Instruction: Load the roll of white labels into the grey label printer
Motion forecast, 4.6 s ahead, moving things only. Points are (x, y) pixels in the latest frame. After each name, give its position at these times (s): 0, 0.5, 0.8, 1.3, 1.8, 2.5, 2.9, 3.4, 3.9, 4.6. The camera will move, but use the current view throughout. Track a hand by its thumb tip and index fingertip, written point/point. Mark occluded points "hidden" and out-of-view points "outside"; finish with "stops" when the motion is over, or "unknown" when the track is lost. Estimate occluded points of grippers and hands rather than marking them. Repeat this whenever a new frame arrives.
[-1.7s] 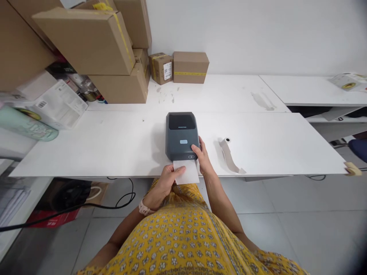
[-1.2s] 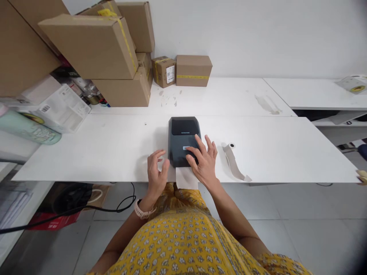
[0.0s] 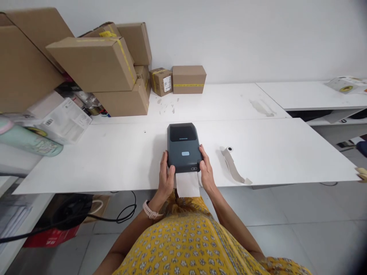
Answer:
grey label printer: (183, 147) (185, 146) (184, 137) (183, 127) stops
wide white label roll: (188, 184) (188, 184) (188, 184) (179, 146) (180, 146) (215, 138) (212, 142) stops
small white paper roll: (228, 154) (228, 154) (228, 154) (228, 154) (228, 154) (228, 154) (228, 154) (238, 143) (186, 151) (181, 152)
left hand: (172, 165)/(166, 152) (164, 158)/(166, 146) (168, 141)/(164, 130) (173, 148)/(168, 134) stops
right hand: (202, 160)/(201, 147) (211, 153)/(203, 140) (200, 112)/(203, 95) (182, 139)/(176, 128) (182, 151)/(171, 131) (215, 140)/(211, 116) (231, 142)/(226, 129) (230, 147)/(221, 136) (181, 150)/(177, 145) (183, 166)/(178, 159)

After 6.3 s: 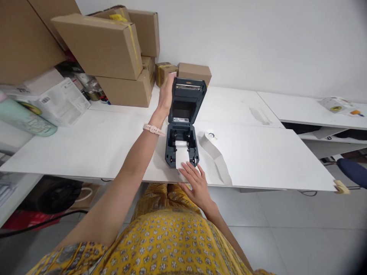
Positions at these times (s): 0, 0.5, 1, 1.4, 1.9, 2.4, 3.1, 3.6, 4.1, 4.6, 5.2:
grey label printer: (183, 127) (184, 142) (183, 142) (183, 142) (183, 144) (183, 142) (183, 142) (185, 137) (184, 128) (184, 126) (183, 125)
small white paper roll: (181, 147) (182, 170) (183, 170) (183, 170) (184, 171) (183, 171) (182, 146) stops
left hand: (170, 74)/(177, 73) (178, 149)/(182, 148) (174, 157)/(180, 152) (175, 156)/(180, 152) (188, 167)/(190, 177) (190, 171)/(188, 182) (168, 155)/(166, 144) (162, 138)/(165, 130) (175, 141)/(169, 127) (174, 142)/(169, 127) (171, 143)/(167, 126)
right hand: (181, 181)/(179, 169) (189, 181)/(183, 177) (202, 162)/(209, 151) (195, 151)/(204, 141) (195, 151)/(199, 140) (195, 151)/(194, 141) (184, 154)/(183, 151) (206, 140)/(208, 123) (208, 103)/(209, 94) (196, 124)/(190, 116) (180, 139)/(177, 139)

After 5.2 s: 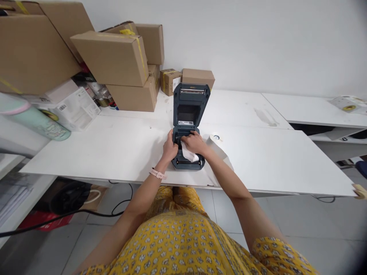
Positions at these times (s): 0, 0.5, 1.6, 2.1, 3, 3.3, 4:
wide white label roll: (214, 142) (214, 142) (214, 142) (215, 142) (184, 142) (183, 139) (186, 140)
small white paper roll: (186, 148) (187, 148) (236, 156) stops
right hand: (185, 141)/(183, 141) (190, 148)/(180, 138) (246, 150)/(247, 140) (213, 145)/(220, 131) (187, 148)/(183, 135) (185, 151)/(180, 143) (187, 168)/(182, 158)

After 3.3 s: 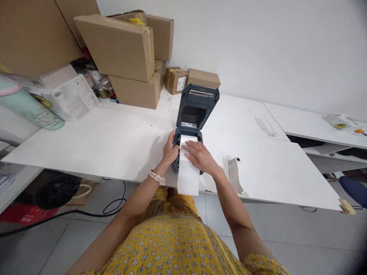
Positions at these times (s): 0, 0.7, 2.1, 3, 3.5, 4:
grey label printer: (192, 128) (192, 129) (192, 130) (194, 131) (197, 146) (197, 146)
wide white label roll: (188, 143) (190, 144) (190, 146) (191, 147) (195, 178) (193, 173)
left hand: (177, 147)/(174, 130) (179, 146)/(177, 131) (182, 148)/(177, 130) (189, 79)/(197, 89) (191, 154)/(194, 150) (189, 150)/(194, 147)
right hand: (187, 154)/(182, 145) (188, 172)/(183, 161) (183, 169)/(181, 158) (184, 188)/(181, 176) (199, 203)/(196, 197) (220, 165)/(222, 151)

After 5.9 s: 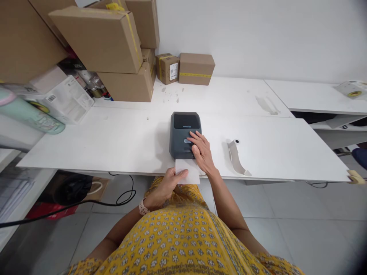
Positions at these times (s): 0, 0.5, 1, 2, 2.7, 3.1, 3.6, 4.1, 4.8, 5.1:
grey label printer: (185, 134) (185, 135) (186, 137) (187, 136) (188, 119) (187, 117) (187, 115) (186, 121) stops
wide white label roll: (188, 171) (186, 171) (186, 171) (186, 171) (186, 171) (183, 133) (185, 132) (220, 138) (214, 129) (214, 129)
left hand: (190, 171)/(191, 172) (170, 158)/(171, 165) (172, 150)/(171, 140) (170, 153)/(168, 141) (175, 129)/(172, 120) (176, 126)/(172, 118) stops
right hand: (194, 146)/(186, 140) (189, 142)/(185, 143) (203, 148)/(197, 138) (208, 152)/(205, 141) (200, 95)/(214, 78) (183, 138)/(177, 123) (186, 139)/(176, 120) (219, 141)/(223, 119) (227, 127)/(227, 120) (237, 148)/(235, 139)

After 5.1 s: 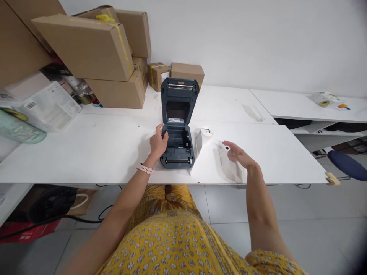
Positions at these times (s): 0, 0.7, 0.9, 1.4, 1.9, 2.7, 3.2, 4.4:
grey label printer: (178, 128) (178, 125) (178, 124) (178, 125) (178, 124) (178, 125) (177, 127) (179, 142)
small white paper roll: (225, 153) (175, 149) (174, 146) (170, 148) (172, 147) (174, 148) (176, 149) (181, 173)
left hand: (165, 133)/(163, 125) (166, 133)/(162, 126) (167, 133)/(162, 126) (170, 133)/(163, 126) (170, 133)/(164, 127) (171, 133)/(165, 126) (177, 165)/(157, 149) (172, 154)/(165, 146)
right hand: (227, 154)/(224, 145) (175, 145)/(170, 141) (173, 148)/(170, 145) (177, 149)/(168, 149) (177, 157)/(170, 151) (177, 167)/(168, 160) (204, 83)/(201, 70) (186, 151)/(195, 140)

